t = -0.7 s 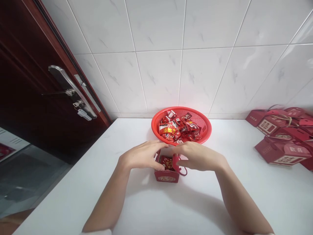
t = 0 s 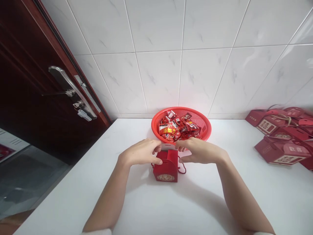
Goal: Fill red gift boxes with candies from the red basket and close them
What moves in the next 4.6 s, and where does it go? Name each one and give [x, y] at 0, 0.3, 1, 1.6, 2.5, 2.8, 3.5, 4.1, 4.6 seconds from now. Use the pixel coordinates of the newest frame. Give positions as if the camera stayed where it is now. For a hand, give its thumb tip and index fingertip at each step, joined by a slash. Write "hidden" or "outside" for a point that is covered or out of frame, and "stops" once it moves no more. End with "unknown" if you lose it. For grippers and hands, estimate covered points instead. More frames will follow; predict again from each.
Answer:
red gift box with cord handles: [166, 166] [165, 167] [167, 169] [169, 170] [169, 170] [168, 170] [167, 169] [166, 167] [174, 162]
left hand: [161, 162]/[156, 155] [160, 162]/[161, 152] [162, 166]/[161, 161] [167, 169]/[162, 162] [166, 171]/[162, 161] [165, 167]/[163, 156] [163, 166]/[163, 159] [156, 148]/[157, 138] [172, 142]/[173, 133]
right hand: [181, 159]/[176, 154] [180, 159]/[174, 155] [180, 166]/[183, 163] [180, 167]/[173, 155] [177, 172]/[171, 156] [179, 168]/[172, 154] [189, 176]/[180, 175] [183, 150]/[180, 145] [184, 145]/[179, 141]

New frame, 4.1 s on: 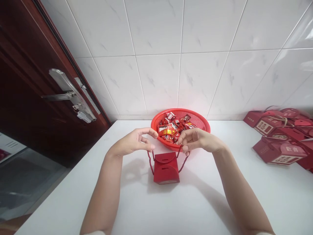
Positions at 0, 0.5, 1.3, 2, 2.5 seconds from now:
red gift box with cord handles: [166, 168] [174, 163] [188, 166] [284, 156] hidden
left hand: [156, 150]/[157, 140] [172, 143]/[173, 135] [183, 164]/[192, 142] [184, 163]/[188, 156] [184, 167]/[190, 160]
right hand: [183, 151]/[179, 146] [183, 146]/[179, 142] [183, 146]/[178, 149] outside unknown

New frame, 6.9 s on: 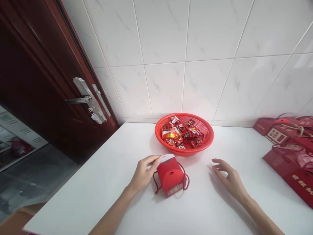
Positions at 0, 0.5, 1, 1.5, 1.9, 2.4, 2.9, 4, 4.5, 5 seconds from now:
red gift box with cord handles: [171, 176] [176, 175] [182, 170] [183, 166] [184, 167] [186, 172] [182, 173] [180, 174] [177, 174] [175, 173]
left hand: [162, 159]/[164, 162] [170, 173]/[172, 169] [173, 176]/[180, 180] [174, 173]/[183, 178] [179, 173]/[188, 178] [185, 177]/[192, 160] [179, 161]/[186, 160] [177, 180]/[180, 155] [175, 175]/[178, 154] [174, 162]/[177, 159]
right hand: [213, 166]/[212, 162] [189, 186]/[190, 178] [197, 180]/[193, 166] [193, 170]/[188, 164] [185, 177]/[184, 162] [181, 183]/[184, 160] [193, 181]/[197, 173] [197, 169]/[189, 163] [194, 173]/[187, 160] [200, 166]/[192, 158]

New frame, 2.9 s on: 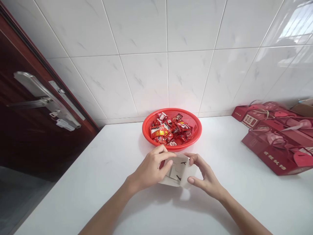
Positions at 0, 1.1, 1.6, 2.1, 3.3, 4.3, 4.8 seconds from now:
red gift box with cord handles: [175, 171] [173, 172] [171, 173] stops
left hand: [172, 160]/[179, 158] [172, 180]/[172, 153] [169, 176]/[170, 152] [166, 162]/[169, 158] [172, 122]/[171, 120] [175, 124]/[174, 121] [177, 118]/[176, 117]
right hand: [187, 178]/[190, 168] [190, 164]/[182, 159] [188, 169]/[179, 157] [192, 161]/[184, 153] [184, 156]/[182, 161] [183, 158]/[181, 162] [183, 159]/[181, 162]

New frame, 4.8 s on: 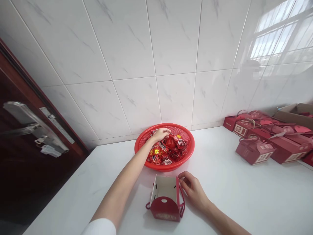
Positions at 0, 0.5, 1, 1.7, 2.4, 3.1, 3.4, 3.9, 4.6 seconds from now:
handful of red wrapped candies: hidden [171, 137] [168, 126] [170, 136] [172, 126] [173, 129] [175, 129] [172, 134] [174, 134]
left hand: [171, 133]/[171, 132] [174, 137]/[172, 136] [173, 128]/[171, 126] [174, 138]/[172, 138] [177, 126]/[174, 126] [172, 128]/[174, 127] [173, 129]/[175, 126] [168, 123]/[173, 126] [175, 130]/[173, 130]
right hand: [179, 179]/[178, 183] [179, 178]/[178, 183] [179, 179]/[178, 184] [179, 181]/[178, 185] [181, 179]/[179, 184] [172, 127]/[173, 128] [175, 127]/[175, 129] [173, 130]/[173, 131] [173, 130]/[174, 130]

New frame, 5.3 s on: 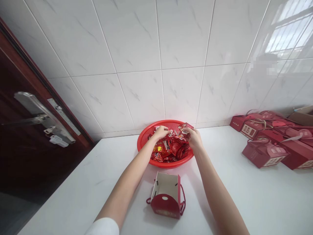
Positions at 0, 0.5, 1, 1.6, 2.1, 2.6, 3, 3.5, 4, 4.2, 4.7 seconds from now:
left hand: [174, 128]/[169, 133] [173, 127]/[171, 130] [169, 143]/[172, 143] [178, 152]/[175, 145] [175, 127]/[173, 127] [174, 126]/[172, 128] [172, 130]/[172, 129] [179, 152]/[178, 146] [173, 130]/[173, 122] [176, 129]/[175, 121] [179, 132]/[176, 126]

